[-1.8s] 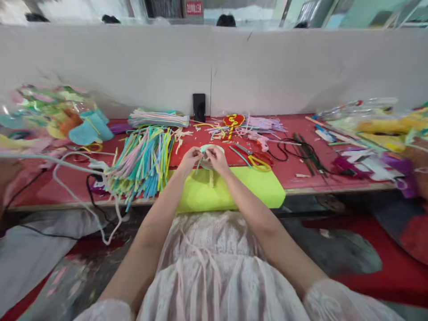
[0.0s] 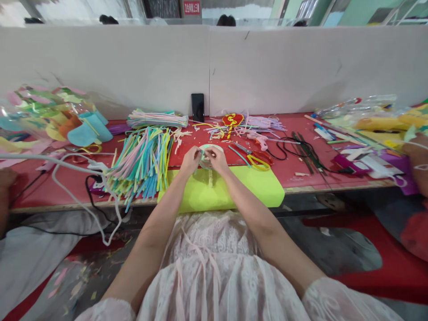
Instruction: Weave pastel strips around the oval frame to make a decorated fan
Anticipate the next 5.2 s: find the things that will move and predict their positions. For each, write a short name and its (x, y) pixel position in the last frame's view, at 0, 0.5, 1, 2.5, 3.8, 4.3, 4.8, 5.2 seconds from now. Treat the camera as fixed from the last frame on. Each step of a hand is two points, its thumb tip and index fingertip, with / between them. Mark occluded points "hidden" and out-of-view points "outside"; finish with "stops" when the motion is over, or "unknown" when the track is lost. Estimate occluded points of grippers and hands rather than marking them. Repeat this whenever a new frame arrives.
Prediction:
mint green pipe cleaner: (203, 155) (202, 154) (203, 154) (204, 152) (215, 152) (216, 153) (216, 149) (214, 149)
left hand: (201, 153)/(202, 155) (202, 153)/(202, 153) (201, 155)/(202, 154) (201, 154)/(202, 155) (212, 151)/(214, 151) (212, 152)/(214, 153) (215, 144)/(216, 146) (213, 144)/(214, 146)
right hand: (205, 152)/(204, 153) (205, 151)/(204, 152) (205, 152)/(205, 152) (207, 151)/(205, 153) (215, 156)/(217, 156) (216, 156)/(216, 157) (217, 149)/(217, 152) (217, 148)/(217, 154)

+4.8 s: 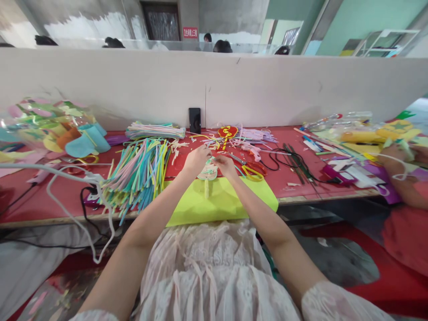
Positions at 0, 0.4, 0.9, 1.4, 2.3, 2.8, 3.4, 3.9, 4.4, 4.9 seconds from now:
mint green pipe cleaner: (211, 160) (210, 161) (210, 162) (213, 158) (211, 151) (209, 153) (210, 152) (208, 153) stops

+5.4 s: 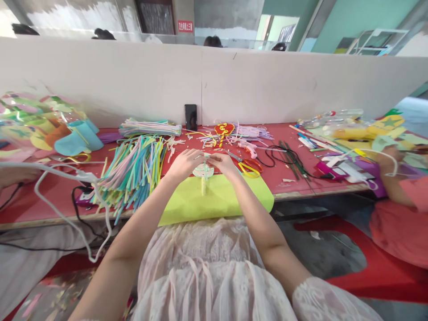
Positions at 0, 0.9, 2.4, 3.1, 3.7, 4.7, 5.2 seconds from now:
left hand: (202, 164)/(207, 161) (205, 161)/(205, 157) (201, 155)/(202, 156) (199, 157)/(200, 155) (200, 157)/(200, 157) stops

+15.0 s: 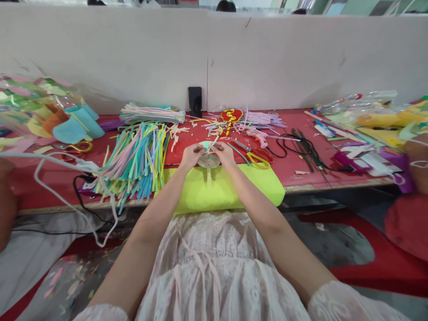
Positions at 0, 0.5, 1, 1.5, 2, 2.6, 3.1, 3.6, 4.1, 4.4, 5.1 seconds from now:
right hand: (212, 146)/(212, 145) (213, 145)/(215, 146) (213, 145)/(215, 146) (213, 145)/(215, 146) (211, 147)/(213, 146) (210, 148)/(211, 146) (209, 148)/(210, 150) (208, 151)/(208, 152) (208, 150)/(207, 149) (208, 152)/(206, 151) (208, 152)/(205, 148)

